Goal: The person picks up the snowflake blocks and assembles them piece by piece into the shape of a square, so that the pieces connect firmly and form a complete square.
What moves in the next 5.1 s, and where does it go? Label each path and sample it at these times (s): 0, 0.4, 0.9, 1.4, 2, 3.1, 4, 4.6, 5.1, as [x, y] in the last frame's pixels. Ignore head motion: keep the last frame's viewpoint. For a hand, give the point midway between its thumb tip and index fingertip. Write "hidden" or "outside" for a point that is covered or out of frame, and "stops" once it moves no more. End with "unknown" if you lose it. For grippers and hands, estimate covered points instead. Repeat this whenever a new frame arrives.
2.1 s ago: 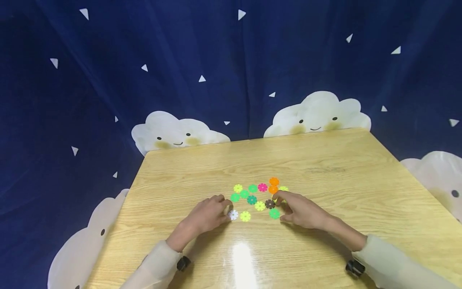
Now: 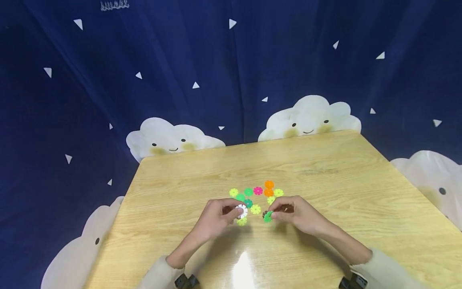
white snowflake block: [243, 211] [248, 204] [256, 201] [258, 203] [259, 204] [252, 208] [237, 199] stops
green snowflake block: [269, 217] [273, 203] [269, 198] [267, 199] [267, 200] [261, 200] [248, 196] [242, 198] hidden
left hand: [246, 209] [252, 201] [257, 198] [259, 199] [261, 199] [262, 199] [249, 196] [242, 196] [246, 198]
right hand: [271, 216] [277, 202] [274, 198] [272, 199] [273, 201] [264, 199] [280, 184] [273, 203] [267, 214]

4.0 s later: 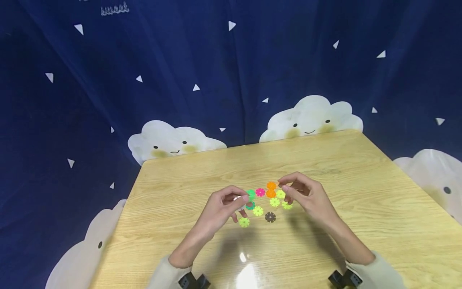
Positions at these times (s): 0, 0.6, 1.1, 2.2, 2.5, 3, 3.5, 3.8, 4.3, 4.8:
white snowflake block: [238, 201] [233, 203] [235, 201] [240, 205] [242, 206] [243, 208] [244, 208] [245, 212] stops
green snowflake block: [250, 197] [244, 199] hidden [251, 206] [253, 206] [256, 209] [256, 208] [256, 210] stops
brown snowflake block: [270, 217] [270, 217] [270, 216] [269, 212] [271, 203] [269, 203] [267, 204] [266, 205] stops
left hand: [251, 197] [244, 198] [248, 200] [252, 204] [254, 206] [258, 208] [260, 208] [262, 210] stops
right hand: [282, 185] [275, 204] [269, 216] [268, 214] [270, 204] [271, 203] [270, 204] [269, 206] [269, 210] [269, 211]

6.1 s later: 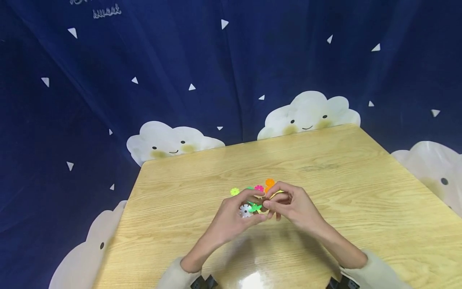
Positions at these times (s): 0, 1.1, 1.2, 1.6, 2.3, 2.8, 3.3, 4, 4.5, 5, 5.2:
yellow snowflake block: hidden [286, 201] [286, 201] [286, 201] [285, 202] [287, 208] [279, 210] [277, 198] [276, 199] stops
right hand: [266, 202] [283, 182] [284, 183] [286, 194] [285, 203] [286, 209] [281, 211] [278, 200] stops

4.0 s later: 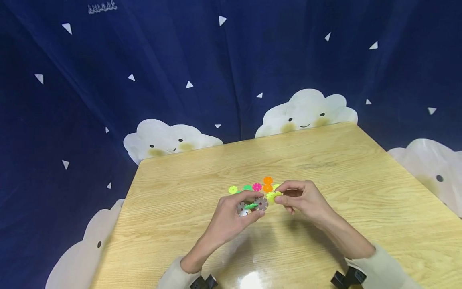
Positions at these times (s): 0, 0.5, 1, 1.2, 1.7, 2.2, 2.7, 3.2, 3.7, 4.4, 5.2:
white snowflake block: [244, 211] [244, 211] [244, 211] hidden hidden hidden [244, 210] hidden hidden [244, 231] [246, 231]
green snowflake block: [251, 206] [252, 206] [251, 207] [250, 206] [248, 205] [248, 204] [248, 204] [246, 210] [246, 214] [247, 219] [248, 219]
yellow snowflake block: [275, 196] [274, 197] [272, 197] [271, 197] [268, 197] [266, 196] [265, 195] [264, 197] [259, 195] [251, 197] [251, 197]
left hand: [266, 205] [267, 203] [267, 204] [267, 204] [264, 203] [263, 201] [266, 202] [266, 200] [260, 200] [253, 202] [253, 199]
right hand: [276, 198] [276, 199] [274, 199] [273, 200] [270, 199] [267, 199] [267, 198] [265, 199] [268, 191] [281, 186] [280, 192]

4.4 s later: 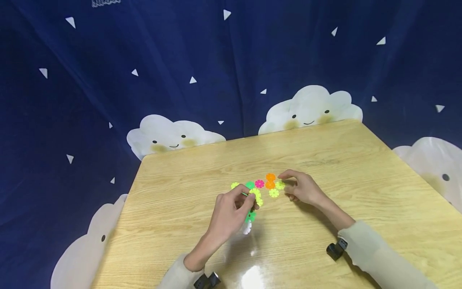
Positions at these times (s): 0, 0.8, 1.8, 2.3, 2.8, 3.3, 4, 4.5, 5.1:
white snowflake block: [248, 228] [249, 228] [251, 225] [257, 226] [263, 227] [263, 228] [268, 230] [270, 229] [262, 230]
green snowflake block: [250, 216] [251, 216] [252, 213] [255, 212] [259, 213] [260, 213] [264, 216] [265, 216] [258, 216]
brown snowflake block: hidden hidden [252, 201] [254, 201] [257, 202] [258, 202] [261, 206] [260, 206] hidden
yellow snowflake block: [280, 185] [282, 189] [284, 198] [276, 191] [271, 187] [270, 189] [272, 192] [269, 191] [265, 191]
left hand: [257, 199] [256, 196] [254, 187] [255, 187] [256, 186] [260, 191] [263, 192] [262, 192] [266, 188]
right hand: [284, 184] [283, 189] [285, 198] [275, 188] [271, 188] [271, 191] [270, 194] [269, 193] [265, 193]

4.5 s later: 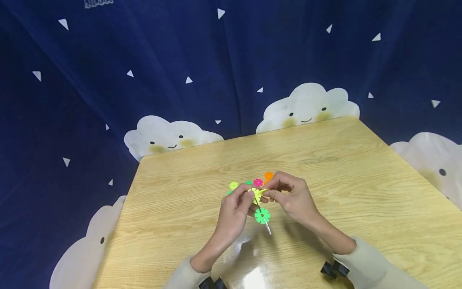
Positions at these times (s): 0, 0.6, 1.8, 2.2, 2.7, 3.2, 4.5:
white snowflake block: [268, 228] [259, 229] [253, 227] stops
green snowflake block: [262, 215] [256, 215] [249, 214] stops
yellow snowflake block: [256, 195] [249, 194] [244, 190] stops
yellow snowflake block: [263, 190] [259, 191] [253, 188] stops
yellow snowflake block: [270, 194] [270, 194] [270, 194] [270, 194] [271, 194] [273, 196] [268, 181]
right hand: [266, 192] [262, 192] [277, 179] [274, 187] [272, 195] [273, 198] [271, 176]

